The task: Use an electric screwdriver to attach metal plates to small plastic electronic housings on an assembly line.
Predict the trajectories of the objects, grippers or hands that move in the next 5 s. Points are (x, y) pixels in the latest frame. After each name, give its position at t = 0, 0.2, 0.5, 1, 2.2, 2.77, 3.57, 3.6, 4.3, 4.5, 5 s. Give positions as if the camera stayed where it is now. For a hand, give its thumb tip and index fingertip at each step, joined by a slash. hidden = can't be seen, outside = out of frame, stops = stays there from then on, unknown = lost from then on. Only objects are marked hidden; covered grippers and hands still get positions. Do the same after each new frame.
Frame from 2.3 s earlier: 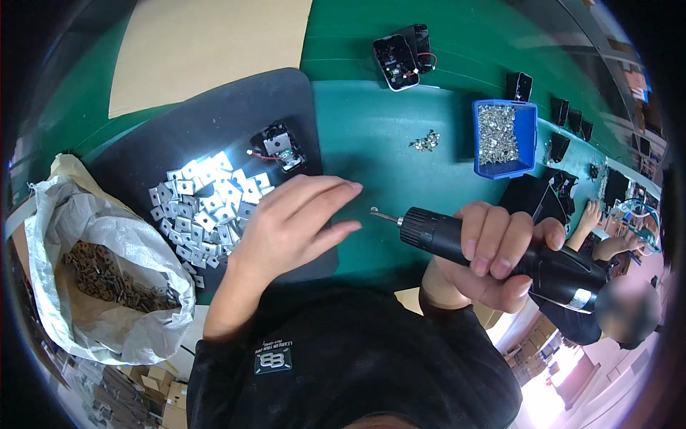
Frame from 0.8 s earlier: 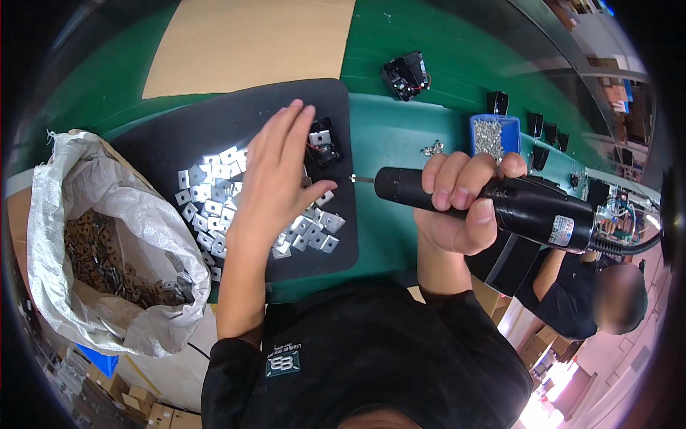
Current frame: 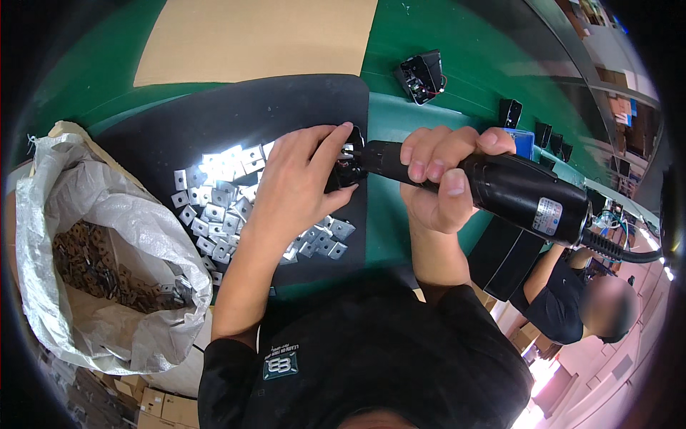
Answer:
black electric screwdriver: (482, 187) (480, 176) (481, 174) (473, 175) (511, 186) (507, 193) (536, 190) (535, 188) (527, 213) (526, 214) (529, 226)
black plastic housing: (342, 159) (344, 159) (347, 159) (345, 160) outside stops
black plastic housing: (417, 80) (417, 80) (417, 80) (417, 80) (417, 80) (364, 110) (338, 144) stops
right hand: (442, 171)/(491, 135) (456, 170)/(498, 132) (470, 180)/(504, 136) (420, 180)/(468, 153) (482, 180)/(508, 157) (488, 186)/(514, 160) (529, 173)/(553, 164) (527, 170)/(552, 161) (538, 227)/(557, 190) (534, 236)/(553, 191) (554, 260)/(575, 208)

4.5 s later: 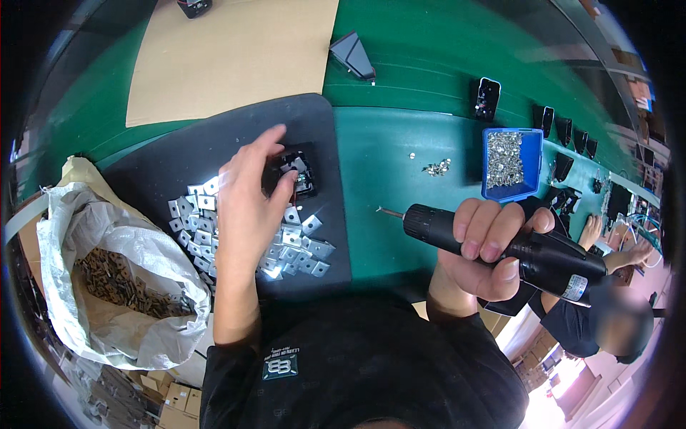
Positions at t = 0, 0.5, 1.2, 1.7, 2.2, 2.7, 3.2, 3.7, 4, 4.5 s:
black electric screwdriver: (506, 248) (502, 268) (486, 283) (477, 244) (415, 203) (402, 198) (402, 186) (516, 207) (482, 203) (484, 194)
black plastic housing: (295, 173) (295, 173) (295, 173) (295, 173) (309, 177) (309, 178) (304, 176) (277, 16) outside outside
square metal plate with hole: (297, 166) (297, 166) (297, 166) (297, 166) (312, 166) (313, 166) (309, 162) (283, 85) (271, 45) outside
left hand: (289, 177)/(283, 146) (354, 246)/(336, 215) (351, 251)/(342, 230) (310, 211)/(281, 146) (316, 202)/(309, 144) (318, 201)/(310, 144) (320, 197)/(309, 143) (296, 47)/outside (261, 17)/outside (270, 207)/(250, 178)
right hand: (512, 278)/(547, 217) (528, 316)/(571, 246) (522, 343)/(580, 283) (512, 308)/(567, 225) (379, 214)/(438, 158) (386, 232)/(436, 154) (357, 202)/(411, 158) (531, 206)/(546, 161) (476, 197)/(495, 161) (470, 184)/(488, 146)

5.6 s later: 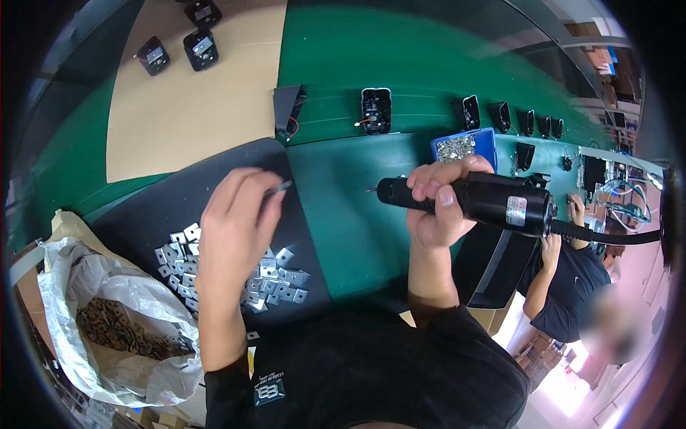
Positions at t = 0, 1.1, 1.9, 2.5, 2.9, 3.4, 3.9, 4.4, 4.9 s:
black electric screwdriver: (469, 198) (481, 241) (468, 260) (461, 262) (455, 258) (449, 254) (436, 245) (430, 248) (421, 240)
black plastic housing: (375, 110) (350, 185) (324, 216) (324, 216) (324, 216) (324, 216) (326, 221) stops
square metal plate with hole: (281, 187) hidden (326, 217) (326, 217) (326, 217) (326, 217) (327, 218) (329, 215) (331, 211)
left hand: (273, 192)/(270, 182) (340, 179)/(348, 161) (346, 250)/(342, 238) (330, 254)/(339, 231) (331, 254)/(336, 231) (333, 250)/(341, 230) (323, 250)/(320, 196) (326, 245)/(325, 194) (333, 241)/(328, 193)
right hand: (443, 191)/(470, 153) (464, 256)/(485, 212) (490, 290)/(517, 226) (497, 298)/(522, 232) (484, 294)/(506, 224) (466, 295)/(495, 232) (424, 261)/(455, 207) (408, 260)/(449, 219) (377, 247)/(419, 224)

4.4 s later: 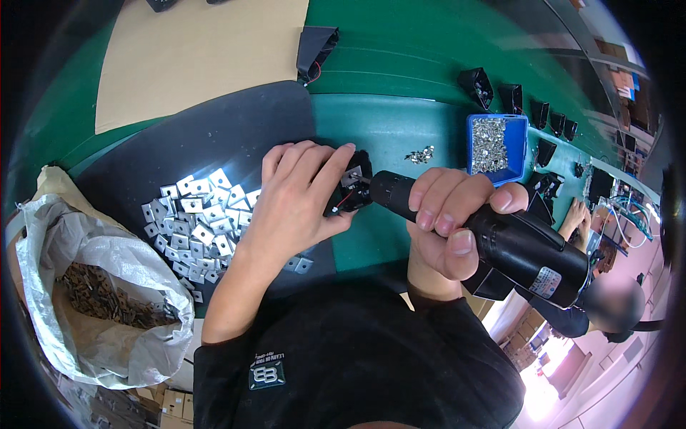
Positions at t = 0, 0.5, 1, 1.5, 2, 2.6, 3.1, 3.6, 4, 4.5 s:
black electric screwdriver: (482, 227) (475, 217) (531, 230) (502, 213) (490, 219) (496, 222) (518, 211) (514, 209) (518, 213) (517, 202)
black plastic housing: (350, 181) (350, 181) (345, 169) (159, 40) stops
black plastic housing: (316, 51) (316, 51) (316, 51) (316, 51) (295, 41) (367, 131) (367, 131) (372, 130) (349, 152) (353, 159)
square metal plate with hole: (352, 176) (352, 170) (343, 164) (159, 38) stops
square metal plate with hole: hidden hidden hidden hidden hidden hidden (204, 190) (362, 137) (347, 159) (352, 171)
left hand: (341, 210)/(350, 151) (350, 206)/(352, 151) (341, 194)/(342, 132) (180, 64)/(146, 12) (280, 70)/(300, 32) (287, 199)/(287, 163) (205, 194)/(198, 186) (344, 142)/(350, 130) (337, 170)/(337, 160) (335, 175)/(338, 164)
right hand: (457, 238)/(506, 199) (422, 219)/(475, 199) (543, 249)/(576, 197) (480, 213)/(510, 172) (467, 224)/(497, 179) (487, 230)/(515, 183) (509, 203)/(542, 176) (502, 200)/(533, 176) (507, 205)/(538, 182) (502, 187)/(534, 167)

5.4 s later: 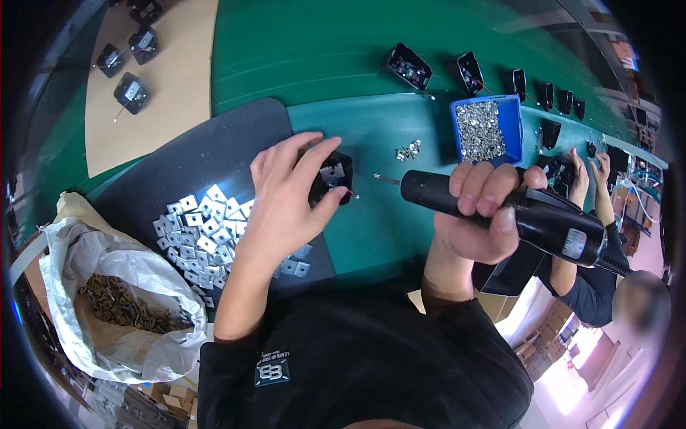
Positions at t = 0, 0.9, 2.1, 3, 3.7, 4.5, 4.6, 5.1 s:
black electric screwdriver: (504, 211) (506, 242) (521, 251) (500, 247) (457, 209) (500, 224) (513, 218) (493, 212)
black plastic housing: (332, 178) (337, 170) (337, 170) hidden (337, 182) (309, 147) (190, 84) (127, 101)
square metal plate with hole: (332, 173) (332, 173) (332, 173) hidden (339, 173) (305, 141) (183, 82) (127, 98)
left hand: (334, 187)/(335, 155) (369, 212)/(370, 200) (378, 211)/(393, 193) (349, 231)/(358, 170) (341, 204)/(348, 149) (311, 166)/(307, 105) (212, 96)/(180, 52) (208, 188)/(192, 167)
right hand: (507, 220)/(536, 172) (540, 283)/(578, 215) (559, 296)/(597, 238) (518, 288)/(559, 220) (432, 217)/(484, 163) (511, 247)/(552, 193) (532, 241)/(568, 186) (480, 208)/(519, 163)

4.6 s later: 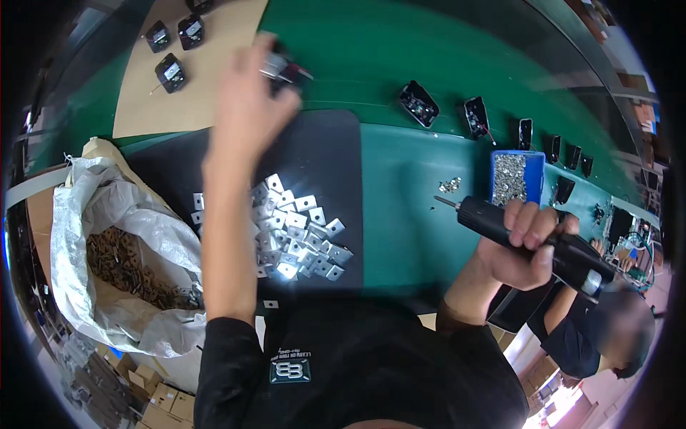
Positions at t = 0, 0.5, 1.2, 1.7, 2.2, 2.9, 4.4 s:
black electric screwdriver: (534, 241) (519, 235) (524, 232) (524, 236) (526, 244) (522, 249) (522, 265)
black plastic housing: (281, 70) (213, 61) stops
black plastic housing: (419, 104) (419, 104) (419, 104) (419, 104) (391, 100) (397, 158) (389, 177)
square metal plate with hole: (274, 65) (213, 59) stops
square metal plate with hole: hidden hidden (263, 198) (305, 150) (378, 95) (398, 155) (388, 171)
left hand: (290, 88)/(273, 38) (265, 172)/(256, 148) (270, 204)/(258, 193) (308, 156)/(297, 152) (381, 101)/(370, 94) (394, 160)/(386, 147) (390, 174)/(393, 156)
right hand: (547, 259)/(576, 220) (511, 230)/(542, 200) (513, 224)/(540, 196) (511, 235)/(536, 208) (501, 245)/(528, 217) (511, 254)/(529, 224) (520, 276)/(538, 234)

